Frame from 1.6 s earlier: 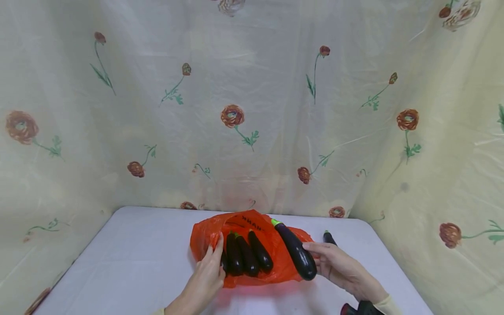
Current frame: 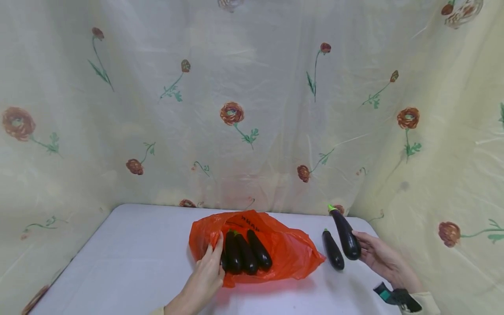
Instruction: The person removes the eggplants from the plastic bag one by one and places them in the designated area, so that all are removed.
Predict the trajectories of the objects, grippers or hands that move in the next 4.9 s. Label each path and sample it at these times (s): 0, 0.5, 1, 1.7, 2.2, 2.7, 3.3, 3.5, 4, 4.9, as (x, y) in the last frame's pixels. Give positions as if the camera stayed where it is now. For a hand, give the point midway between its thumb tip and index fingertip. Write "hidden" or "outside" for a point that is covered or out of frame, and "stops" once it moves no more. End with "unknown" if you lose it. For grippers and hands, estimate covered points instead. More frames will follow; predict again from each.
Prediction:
dark purple eggplant: (346, 234) (351, 239) (353, 246) (352, 252) stops
right hand: (350, 227) (354, 232) (354, 238) (353, 244) (352, 244) (354, 244) (355, 243) (356, 243) (356, 242) (358, 228)

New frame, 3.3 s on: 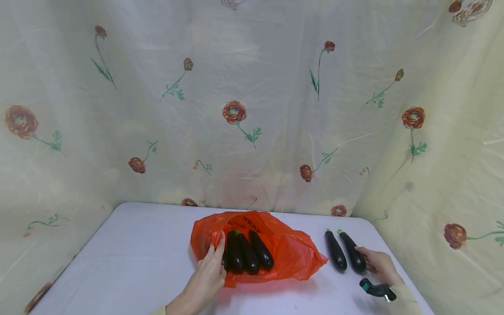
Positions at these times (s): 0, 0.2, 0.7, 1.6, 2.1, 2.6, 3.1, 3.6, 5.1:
right hand: (358, 244) (358, 244) (359, 243) (361, 229) (344, 218) (327, 212) (301, 212) (285, 215) (270, 229)

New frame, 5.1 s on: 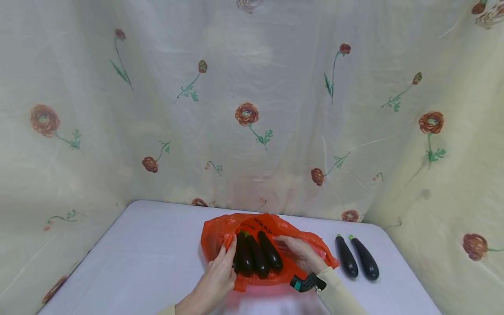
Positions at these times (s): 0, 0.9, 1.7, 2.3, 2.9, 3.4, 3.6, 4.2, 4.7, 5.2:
dark purple eggplant: (270, 252) (271, 253) (271, 253) (271, 252) (270, 253) (269, 258) (269, 257) (269, 262) (278, 260) (298, 252)
right hand: (280, 233) (275, 239) (276, 242) (279, 239) (277, 240) (274, 244) (274, 245) (274, 249) (284, 248) (303, 241)

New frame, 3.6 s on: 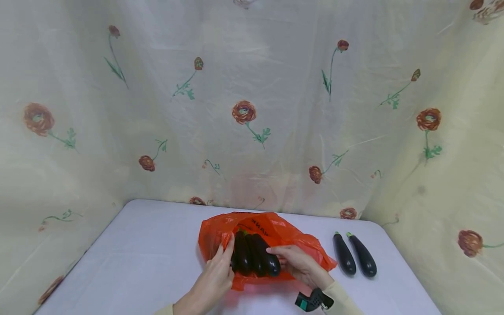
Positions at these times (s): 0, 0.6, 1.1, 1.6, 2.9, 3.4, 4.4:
dark purple eggplant: (266, 256) (266, 261) (275, 259) (295, 251) (351, 237) (370, 239) (386, 256)
right hand: (271, 243) (272, 248) (281, 246) (301, 240) (354, 229) (369, 231) (384, 249)

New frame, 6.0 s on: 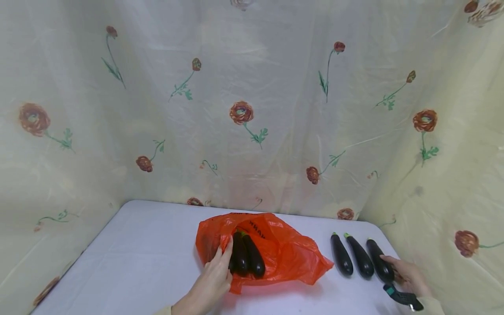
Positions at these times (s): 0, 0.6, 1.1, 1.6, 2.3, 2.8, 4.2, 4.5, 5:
right hand: (377, 252) (382, 247) (385, 242) (380, 234) (355, 227) (335, 220) (273, 229) (266, 233) (262, 234)

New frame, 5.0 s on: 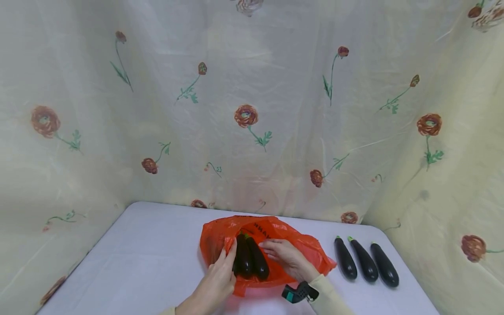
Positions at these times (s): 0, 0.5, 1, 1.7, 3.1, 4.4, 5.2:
dark purple eggplant: (258, 259) (258, 259) (259, 258) (259, 259) (260, 258) (270, 262) (292, 262)
right hand: (266, 237) (266, 239) (263, 244) (263, 247) (268, 247) (276, 251) (297, 250)

